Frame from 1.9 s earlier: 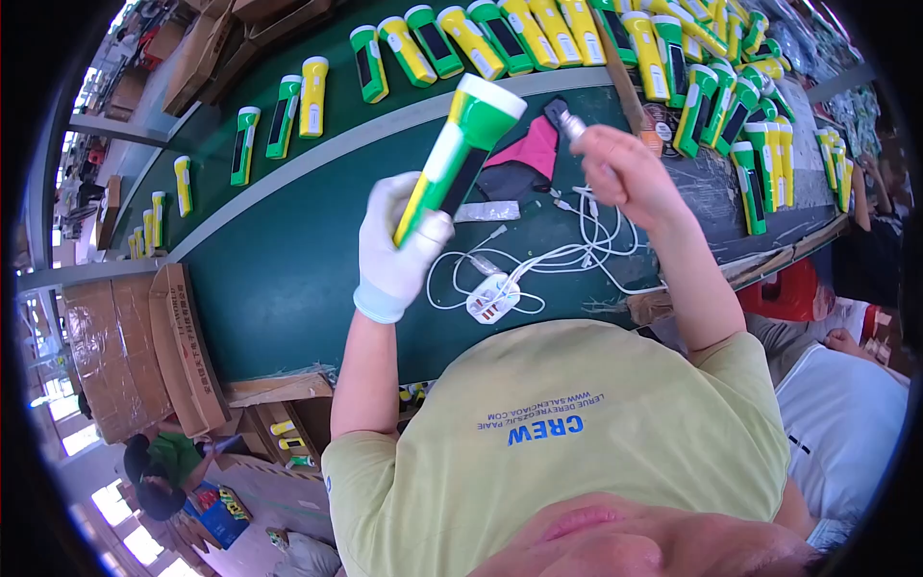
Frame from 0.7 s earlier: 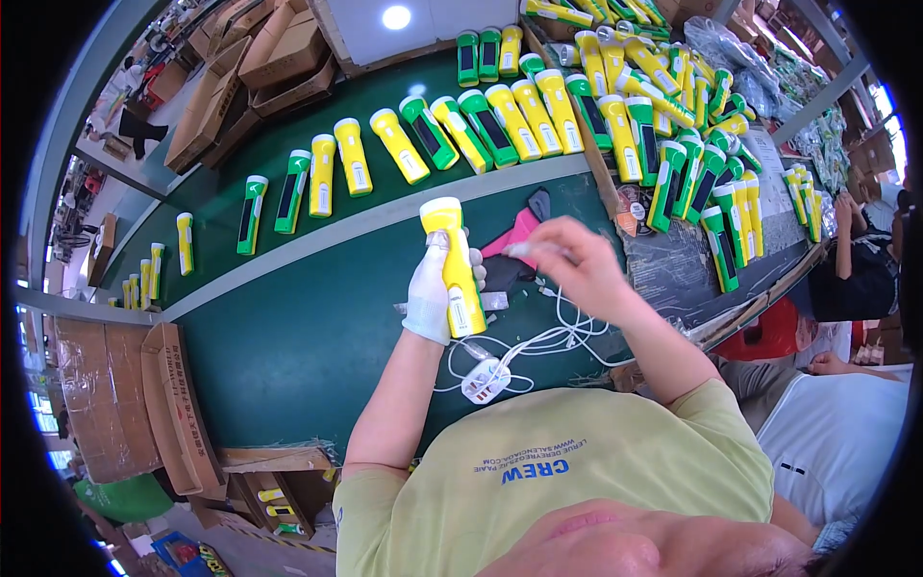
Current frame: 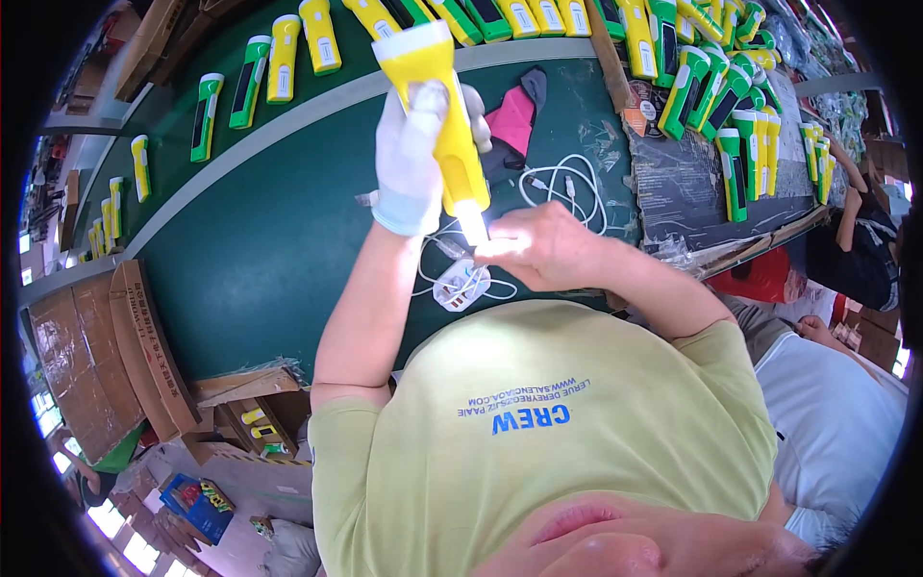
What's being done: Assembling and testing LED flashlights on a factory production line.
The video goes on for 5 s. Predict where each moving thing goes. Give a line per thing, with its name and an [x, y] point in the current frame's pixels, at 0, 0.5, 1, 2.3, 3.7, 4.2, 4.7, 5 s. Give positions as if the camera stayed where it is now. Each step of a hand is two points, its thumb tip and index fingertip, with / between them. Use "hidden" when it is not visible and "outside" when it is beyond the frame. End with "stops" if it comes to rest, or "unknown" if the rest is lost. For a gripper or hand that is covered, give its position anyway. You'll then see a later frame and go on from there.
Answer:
green and yellow flashlight: [438, 123] [464, 161] [453, 172] [746, 40] hidden hidden hidden hidden
green and yellow flashlight: [320, 35] [320, 35] [320, 35] [320, 35] [492, 140] [434, 151] [446, 131] [455, 132]
white charging cable with taped plug: [498, 245] [519, 158] [495, 159] [714, 130] [558, 129] [520, 166] [484, 254] [491, 267]
left hand: [437, 88]/[455, 84] [415, 109]/[486, 107] [456, 149]/[456, 127] [414, 92]/[390, 65] [499, 168]/[475, 112] [426, 113]/[457, 119] [462, 108]/[468, 94] [446, 96]/[470, 98]
right hand: [498, 260]/[487, 255] [529, 157]/[510, 154] [520, 154]/[507, 146] [742, 73]/[757, 80] [521, 145]/[530, 91] [531, 168]/[520, 153] [496, 246]/[481, 243] [496, 282]/[476, 273]

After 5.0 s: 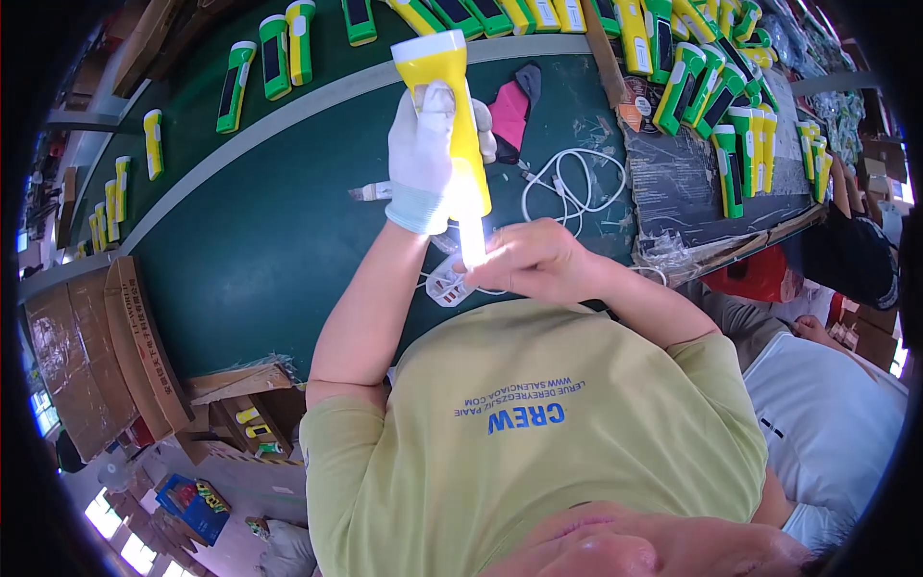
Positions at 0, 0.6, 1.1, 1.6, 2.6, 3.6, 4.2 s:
green and yellow flashlight: [448, 127] [459, 157] [442, 177] [439, 156] [504, 189] [471, 227] [420, 224]
white charging cable with taped plug: [483, 260] [526, 155] [492, 154] [591, 112] [555, 107] [479, 134] [541, 148]
left hand: [438, 87]/[462, 90] [434, 108]/[486, 115] [431, 139]/[453, 129] [379, 107]/[439, 109] [524, 196]/[530, 182] [451, 153]/[535, 202] [352, 166]/[437, 197]
right hand: [489, 275]/[468, 266] [538, 154]/[522, 148] [507, 151]/[493, 141] [565, 126]/[570, 122] [530, 121]/[521, 97] [492, 157]/[474, 125] [512, 159]/[548, 152]

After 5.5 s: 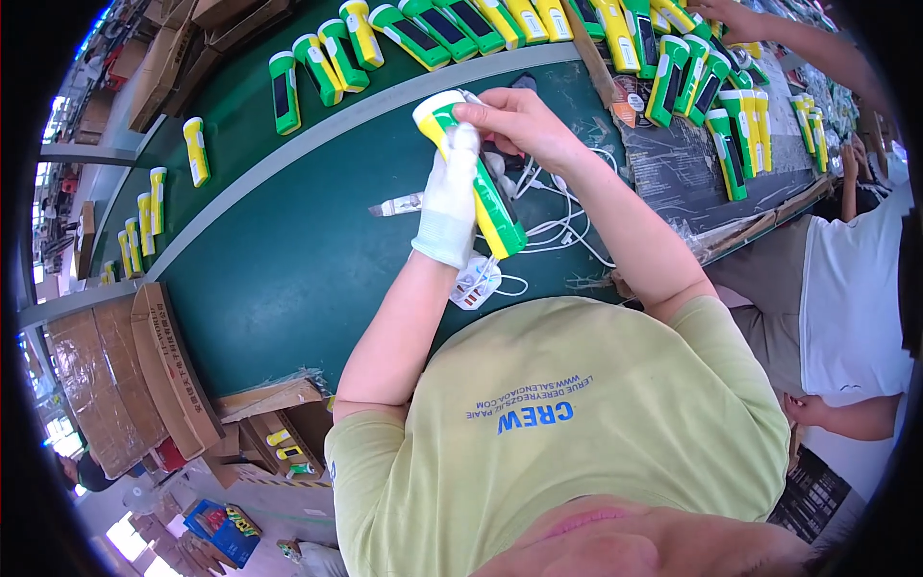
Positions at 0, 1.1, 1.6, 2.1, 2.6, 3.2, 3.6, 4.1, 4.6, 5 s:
green and yellow flashlight: [472, 173] [448, 172] [460, 143] [458, 156] [450, 147] [454, 133] [454, 143] [461, 155] [463, 167] [466, 167]
white charging cable with taped plug: [522, 170] [514, 158] [499, 240] [487, 256] [499, 273] [497, 265] [499, 266] [505, 258] [503, 264] [508, 249]
left hand: [451, 124]/[487, 134] [427, 135]/[455, 145] [464, 121]/[466, 110] [459, 121]/[465, 121] [434, 103]/[462, 113] [447, 94]/[463, 106] [452, 109]/[462, 109] [458, 117]/[473, 111] [452, 126]/[471, 131] [467, 130]/[477, 138]
right hand: [458, 114]/[462, 124] [522, 158]/[513, 147] [502, 230]/[494, 227] [497, 261]/[479, 244] [505, 279]/[496, 274] [504, 269]/[494, 264] [504, 272]/[493, 266] [504, 284]/[499, 278] stops

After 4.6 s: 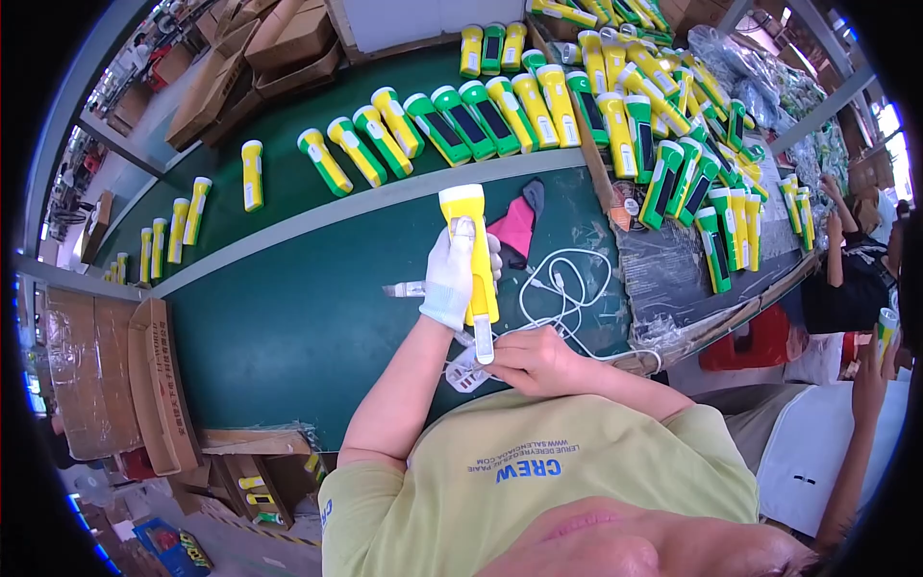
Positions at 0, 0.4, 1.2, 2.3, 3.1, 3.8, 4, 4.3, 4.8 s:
green and yellow flashlight: [470, 255] [474, 256] [486, 286] [411, 284] [707, 122] hidden hidden hidden hidden
green and yellow flashlight: [325, 162] [325, 162] [325, 162] [325, 162] [325, 162] [354, 149] [470, 191] [497, 224] [517, 233]
white charging cable with taped plug: [498, 346] [503, 333] [512, 262] [618, 207] [721, 158] [671, 239] [625, 226] [578, 192] [578, 201]
left hand: [465, 217]/[481, 223] [478, 223]/[486, 230] [456, 245]/[504, 246] [352, 253]/[426, 242] [379, 229]/[383, 223] [366, 147]/[364, 153] [461, 215]/[452, 170] [433, 239]/[428, 193] [514, 263]/[510, 213]
right hand: [493, 369]/[491, 363] [496, 368]/[490, 358] [523, 265]/[514, 256] [604, 216]/[605, 207] [705, 165]/[722, 155] [647, 230]/[675, 241] [596, 220]/[605, 215] [551, 209]/[539, 192] [532, 217]/[535, 210]

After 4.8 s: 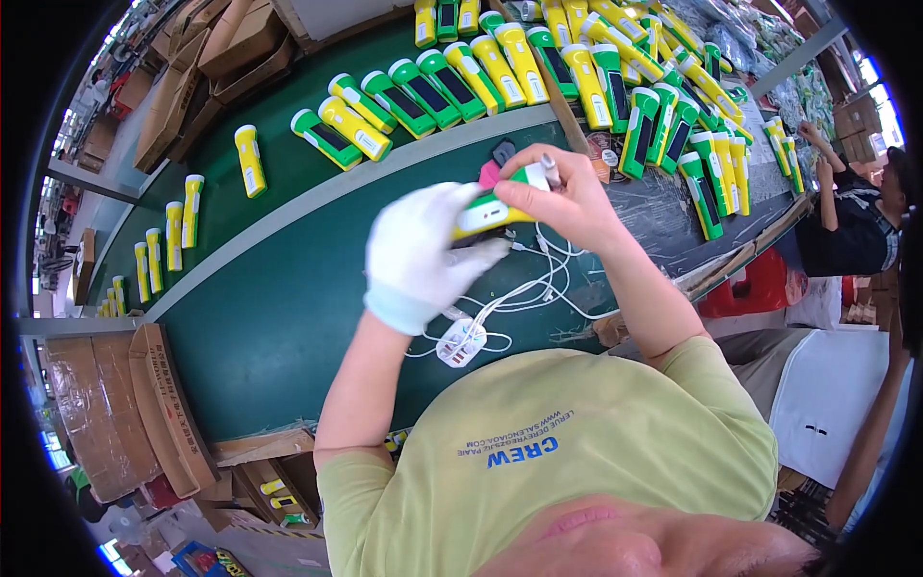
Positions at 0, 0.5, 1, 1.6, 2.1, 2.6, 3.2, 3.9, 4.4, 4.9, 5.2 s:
green and yellow flashlight: [487, 211] [412, 227] [448, 210] [440, 214] [460, 248] [452, 268] [605, 114] hidden hidden hidden hidden
green and yellow flashlight: [355, 127] [355, 127] [355, 127] [355, 127] [355, 127] [355, 127] [355, 127] [342, 155] [436, 163] [549, 208] [478, 195]
white charging cable with taped plug: [549, 169] [545, 193] [470, 231] [470, 327] [484, 216] [485, 240] [620, 148] [694, 98] [610, 198] [614, 141] [565, 164]
left hand: [491, 241]/[478, 191] [391, 191]/[420, 194] [455, 193]/[449, 184] [421, 183]/[454, 184] [419, 201]/[477, 210] [414, 225]/[468, 212] [429, 222]/[438, 188] [345, 143]/[327, 145] [427, 184]/[424, 144] [353, 226]/[374, 226] [354, 197]/[356, 181]
right hand: [502, 192]/[506, 184] [553, 194]/[536, 191] [478, 250]/[469, 245] [482, 324]/[468, 318] [490, 211]/[484, 207] [492, 238]/[487, 231] [583, 194]/[579, 167] [705, 110]/[708, 97] [597, 188]/[609, 184] [581, 164]/[539, 155] [527, 178]/[529, 162]

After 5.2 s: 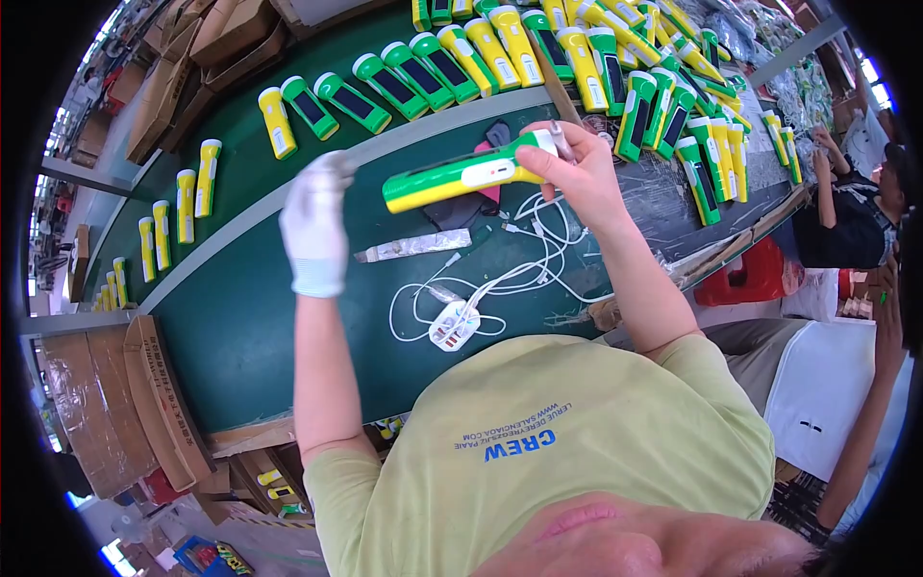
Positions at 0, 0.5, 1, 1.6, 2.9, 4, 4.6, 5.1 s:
green and yellow flashlight: [470, 172] [403, 196] [440, 184] [449, 195] [430, 213] hidden hidden hidden
green and yellow flashlight: [352, 102] [352, 102] [352, 102] [352, 102] [352, 102] [352, 102] [338, 96] [471, 175]
white charging cable with taped plug: [560, 141] [554, 170] [467, 202] [465, 296] [546, 193] [670, 116] [559, 207] [558, 117]
left hand: [345, 174]/[347, 160] [385, 160]/[414, 164] [450, 170]/[441, 158] [432, 163]/[458, 166] [390, 179]/[411, 177] [381, 101]/[337, 109] [382, 91]/[374, 109] [415, 219]/[404, 178]
right hand: [521, 154]/[523, 139] [565, 166]/[543, 165] [478, 223]/[461, 216] [479, 285]/[462, 281] [519, 219]/[526, 186] [669, 116]/[672, 104] [564, 205]/[557, 192] [543, 119]/[515, 133]

